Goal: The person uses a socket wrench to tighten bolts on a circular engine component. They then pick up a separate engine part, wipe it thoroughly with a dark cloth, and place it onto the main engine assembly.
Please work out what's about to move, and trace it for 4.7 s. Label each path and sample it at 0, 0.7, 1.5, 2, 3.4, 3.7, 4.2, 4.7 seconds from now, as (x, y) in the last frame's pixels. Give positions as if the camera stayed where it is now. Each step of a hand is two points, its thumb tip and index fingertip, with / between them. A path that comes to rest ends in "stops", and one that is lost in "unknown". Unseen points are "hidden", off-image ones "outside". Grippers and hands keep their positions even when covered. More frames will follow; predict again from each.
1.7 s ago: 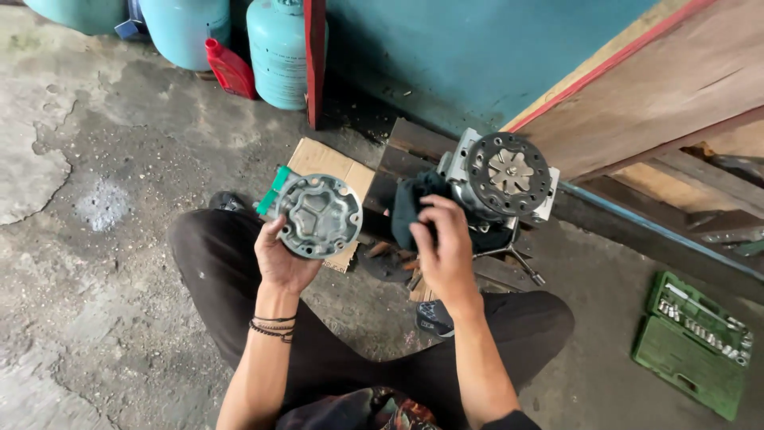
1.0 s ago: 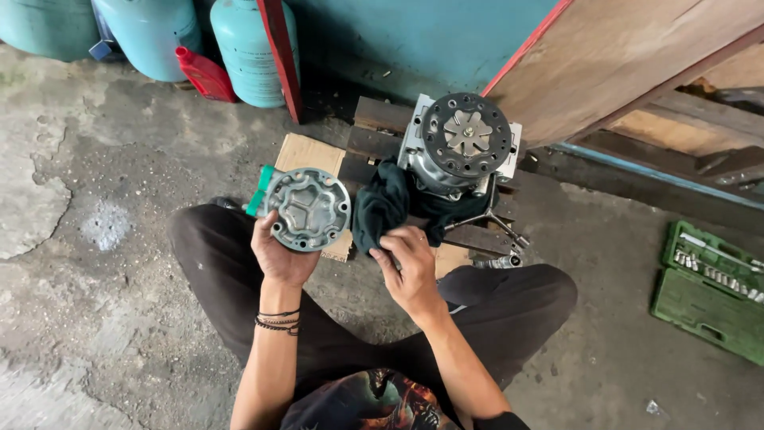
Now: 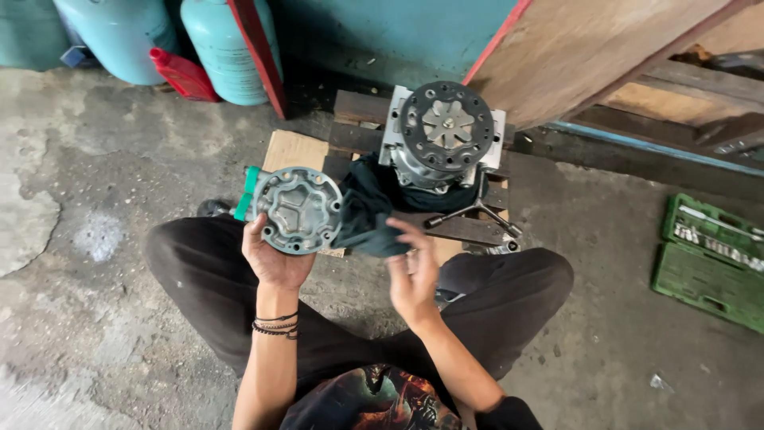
round metal compressor cover with green cap: (296, 210) (319, 212) (332, 216) (323, 226) (323, 231) (316, 239) (324, 235) (312, 225)
dark cloth: (370, 217) (364, 211) (375, 207) (336, 187) (360, 191) (355, 204) (362, 187) (374, 194)
left hand: (259, 215)/(278, 186) (269, 235)/(285, 180) (275, 231)/(315, 208) (289, 239)/(314, 196) (268, 246)/(296, 193) (282, 240)/(305, 201) (289, 242)/(302, 192) (251, 238)/(274, 193)
right hand: (393, 251)/(395, 238) (322, 276)/(319, 252) (319, 266)/(319, 248) (325, 190)/(326, 178) (338, 204)/(346, 192) (321, 224)/(325, 212) (345, 209)/(349, 197) (335, 229)/(346, 222)

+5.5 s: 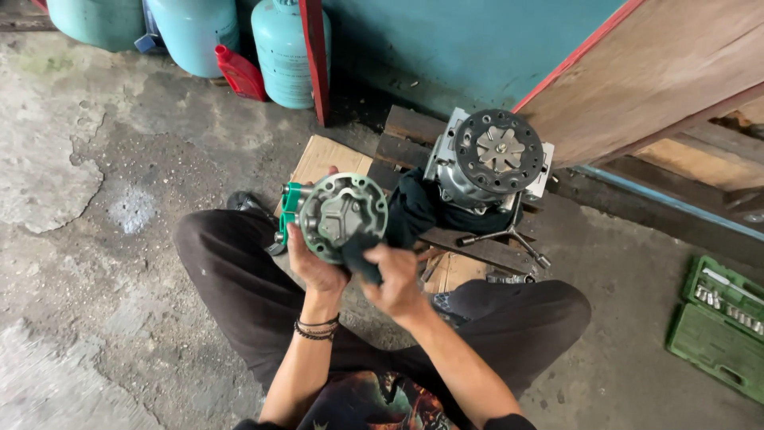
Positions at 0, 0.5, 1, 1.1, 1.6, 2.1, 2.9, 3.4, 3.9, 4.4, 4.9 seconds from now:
round metal compressor cover with green cap: (341, 216) (349, 219) (347, 216) (345, 218) (356, 225) (355, 204) (349, 235) (348, 223) (343, 222) (342, 224) (344, 228)
dark cloth: (406, 215) (410, 205) (406, 210) (406, 211) (407, 196) (412, 206) (414, 192) (410, 213) (409, 215) (409, 207) (411, 209)
left hand: (280, 224)/(308, 185) (286, 222)/(333, 206) (272, 229)/(332, 203) (276, 231)/(321, 191) (283, 235)/(325, 187) (296, 235)/(342, 211) (284, 232)/(343, 207) (265, 228)/(322, 182) (259, 232)/(313, 183) (267, 239)/(307, 190) (277, 245)/(314, 191)
right hand: (352, 261)/(363, 251) (344, 235)/(335, 222) (328, 262)/(322, 250) (336, 273)/(330, 261) (383, 200)/(394, 192) (330, 228)/(336, 218) (345, 210)/(351, 201) (369, 269)/(370, 253) (357, 268)/(364, 254) (378, 239)/(385, 230) (350, 262)/(341, 244)

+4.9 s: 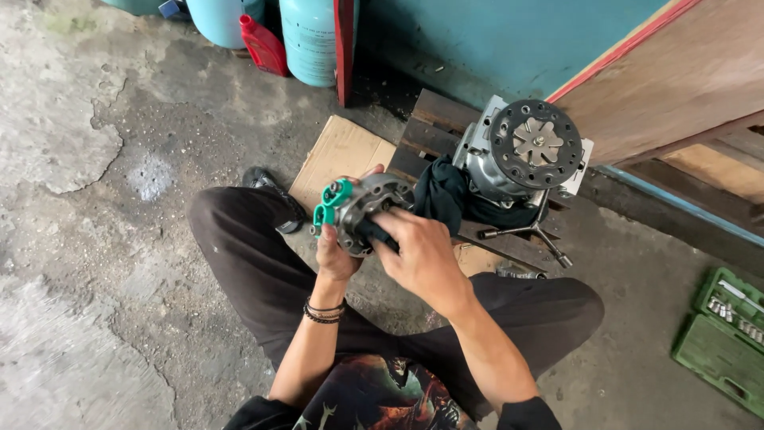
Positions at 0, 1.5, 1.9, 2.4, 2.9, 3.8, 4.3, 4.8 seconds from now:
round metal compressor cover with green cap: (369, 210) (387, 212) (381, 215) (377, 211) (373, 206) (379, 211) (367, 215) (367, 197)
left hand: (301, 222)/(341, 170) (322, 221)/(368, 177) (319, 220)/(369, 181) (320, 211)/(367, 175) (303, 215)/(350, 170) (305, 208)/(359, 178) (294, 217)/(351, 169) (276, 197)/(344, 168)
right hand: (371, 245)/(364, 226) (406, 265)/(389, 237) (402, 252)/(392, 249) (400, 244)/(385, 201) (393, 241)/(376, 204) (397, 249)/(383, 216) (387, 217)/(383, 184) (355, 251)/(342, 225)

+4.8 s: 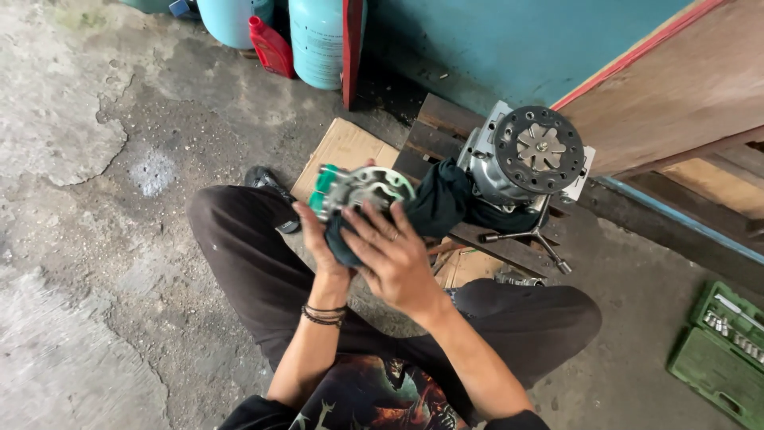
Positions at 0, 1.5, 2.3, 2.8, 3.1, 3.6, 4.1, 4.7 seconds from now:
round metal compressor cover with green cap: (368, 199) (355, 210) (367, 203) (352, 217) (356, 225) (351, 225) (347, 221) (345, 209)
left hand: (278, 198)/(345, 171) (271, 216)/(325, 171) (316, 187)/(373, 180) (305, 206)/(346, 149) (316, 220)/(358, 151) (310, 219)/(365, 152) (303, 216)/(360, 153) (297, 197)/(348, 146)
right hand: (354, 253)/(342, 226) (414, 229)/(413, 205) (405, 236)/(413, 243) (389, 274)/(386, 244) (392, 231)/(393, 205) (378, 249)/(382, 223) (380, 248)/(382, 226) (390, 237)/(392, 221)

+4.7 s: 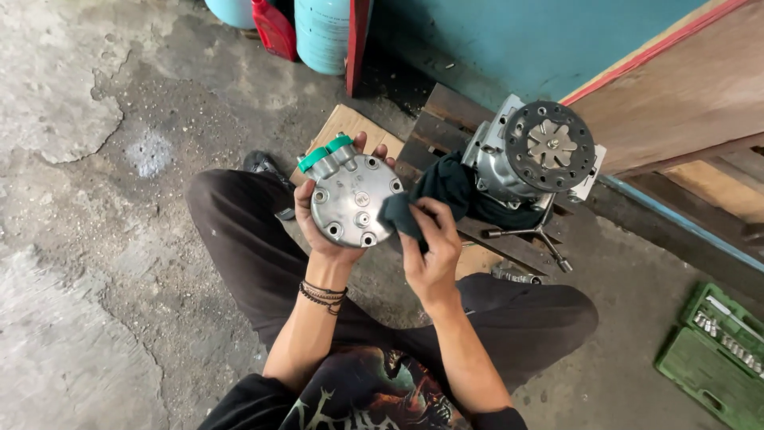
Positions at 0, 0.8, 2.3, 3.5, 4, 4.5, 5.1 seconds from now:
round metal compressor cover with green cap: (356, 198) (356, 194) (350, 201) (356, 209) (354, 210) (364, 213) (369, 221)
left hand: (307, 184)/(361, 133) (309, 188)/(349, 128) (299, 194)/(348, 134) (311, 209)/(361, 139) (310, 205)/(370, 140) (317, 198)/(382, 139) (327, 204)/(395, 145)
right hand: (400, 229)/(402, 212) (380, 250)/(381, 234) (401, 247)/(401, 230) (423, 227)/(418, 208) (417, 221)/(403, 205) (428, 225)/(422, 209) (407, 213)/(401, 193)

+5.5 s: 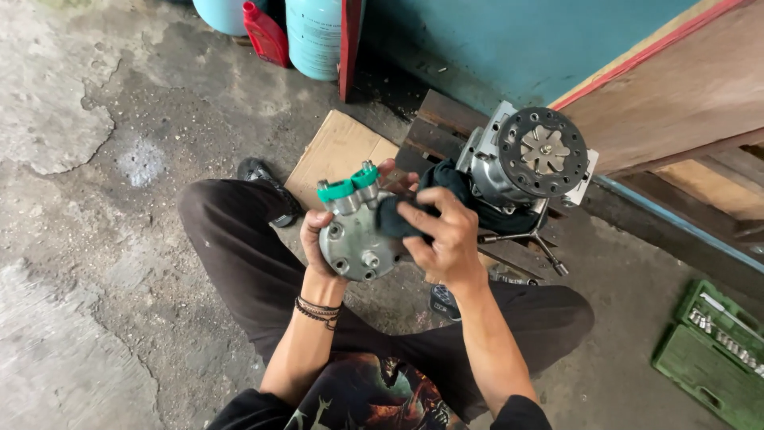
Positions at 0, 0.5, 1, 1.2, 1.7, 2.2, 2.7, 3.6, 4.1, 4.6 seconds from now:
round metal compressor cover with green cap: (361, 233) (362, 239) (381, 238) (382, 236) (379, 226) (369, 224) (368, 222) (371, 227) (373, 229) (378, 233)
dark cloth: (434, 185) (435, 189) (433, 191) (444, 190) (443, 202) (444, 201) (442, 204) (442, 211) (446, 202) (447, 197)
left hand: (323, 219)/(389, 156) (326, 219)/(388, 159) (346, 216)/(406, 170) (350, 211)/(408, 168) (349, 216)/(394, 163) (339, 216)/(378, 155) (337, 222)/(376, 153) (333, 225)/(377, 153) (341, 217)/(385, 164) (368, 196)/(393, 195)
right hand: (405, 230)/(396, 210) (408, 232)/(398, 212) (429, 215)/(420, 206) (410, 245)/(399, 224) (390, 258)/(369, 236) (387, 252)/(373, 233) (379, 260)/(364, 243) (387, 276)/(384, 249) (381, 254)/(380, 231) (382, 266)/(376, 238)

